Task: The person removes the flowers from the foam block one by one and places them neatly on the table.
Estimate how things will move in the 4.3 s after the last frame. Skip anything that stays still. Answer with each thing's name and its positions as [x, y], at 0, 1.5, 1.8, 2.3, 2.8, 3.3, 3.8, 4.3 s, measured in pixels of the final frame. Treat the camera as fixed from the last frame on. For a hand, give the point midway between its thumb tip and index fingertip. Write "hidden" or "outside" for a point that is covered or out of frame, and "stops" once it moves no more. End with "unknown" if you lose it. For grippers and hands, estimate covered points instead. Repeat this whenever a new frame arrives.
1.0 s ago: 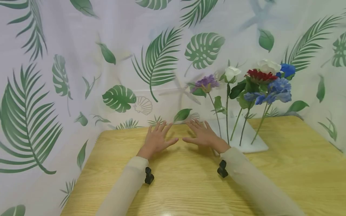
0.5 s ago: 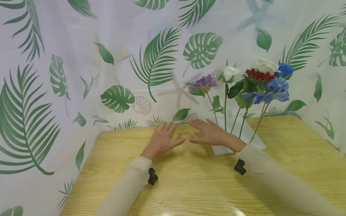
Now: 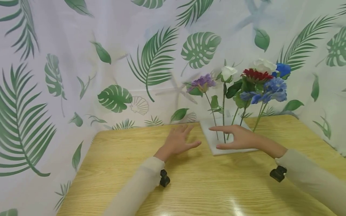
white foam block: [230, 133] [231, 137] [230, 137] [228, 139] [215, 141] [196, 142] [178, 143] [162, 145]
blue rose: [280, 74] [277, 73] [277, 73] [276, 75] [261, 77] [237, 78] [214, 80] [195, 82]
light blue iris: [267, 95] [267, 96] [266, 96] [264, 98] [249, 101] [223, 101] [197, 102] [176, 104]
red gerbera: [255, 81] [255, 82] [255, 82] [251, 84] [235, 87] [210, 89] [186, 90] [165, 92]
left hand: [200, 131] [214, 138] [214, 139] [212, 141] [201, 143] [183, 144] [167, 145] [152, 147]
right hand: [215, 135] [250, 135] [249, 136] [247, 139] [236, 141] [217, 141] [199, 141] [184, 142]

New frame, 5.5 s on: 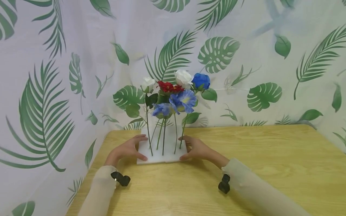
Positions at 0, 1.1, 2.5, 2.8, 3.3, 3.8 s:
blue rose: [199, 87] [200, 87] [194, 85] [197, 84] [199, 81] [214, 72]
right hand: [184, 145] [188, 124] [187, 123] [189, 121] [192, 120] [200, 112]

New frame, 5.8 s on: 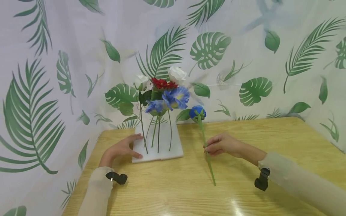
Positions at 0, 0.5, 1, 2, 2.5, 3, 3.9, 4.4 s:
blue rose: [200, 122] [198, 127] [197, 129] [195, 129] [193, 122] stops
right hand: [209, 145] [206, 148] [205, 150] [204, 150] [204, 144] [196, 129] [177, 128] [175, 131]

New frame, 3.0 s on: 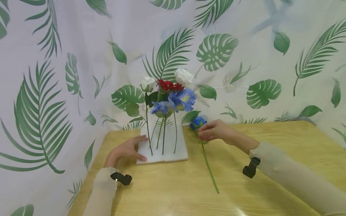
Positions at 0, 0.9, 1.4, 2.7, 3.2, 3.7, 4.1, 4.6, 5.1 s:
light blue iris: [175, 105] [175, 105] [175, 105] [171, 106] [186, 101] [211, 95] [222, 93] [222, 105] [218, 115]
right hand: [202, 132] [182, 130] [180, 133] [180, 133] [188, 129] [204, 125] [219, 127] [228, 136] [229, 142]

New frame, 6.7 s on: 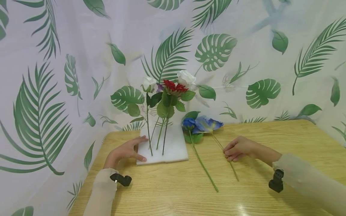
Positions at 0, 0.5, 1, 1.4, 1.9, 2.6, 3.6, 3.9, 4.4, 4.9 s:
right hand: [225, 149] [224, 149] [223, 150] [223, 150] [222, 146] [198, 130] [176, 124] [175, 125] [173, 126] [171, 127]

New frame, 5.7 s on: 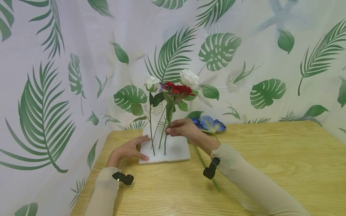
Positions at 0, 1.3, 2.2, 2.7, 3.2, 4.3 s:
red gerbera: [177, 97] [177, 90] [178, 89] [187, 87] [219, 77] [230, 103]
right hand: [173, 127] [173, 125] [182, 127] [195, 128] [220, 120] [234, 134]

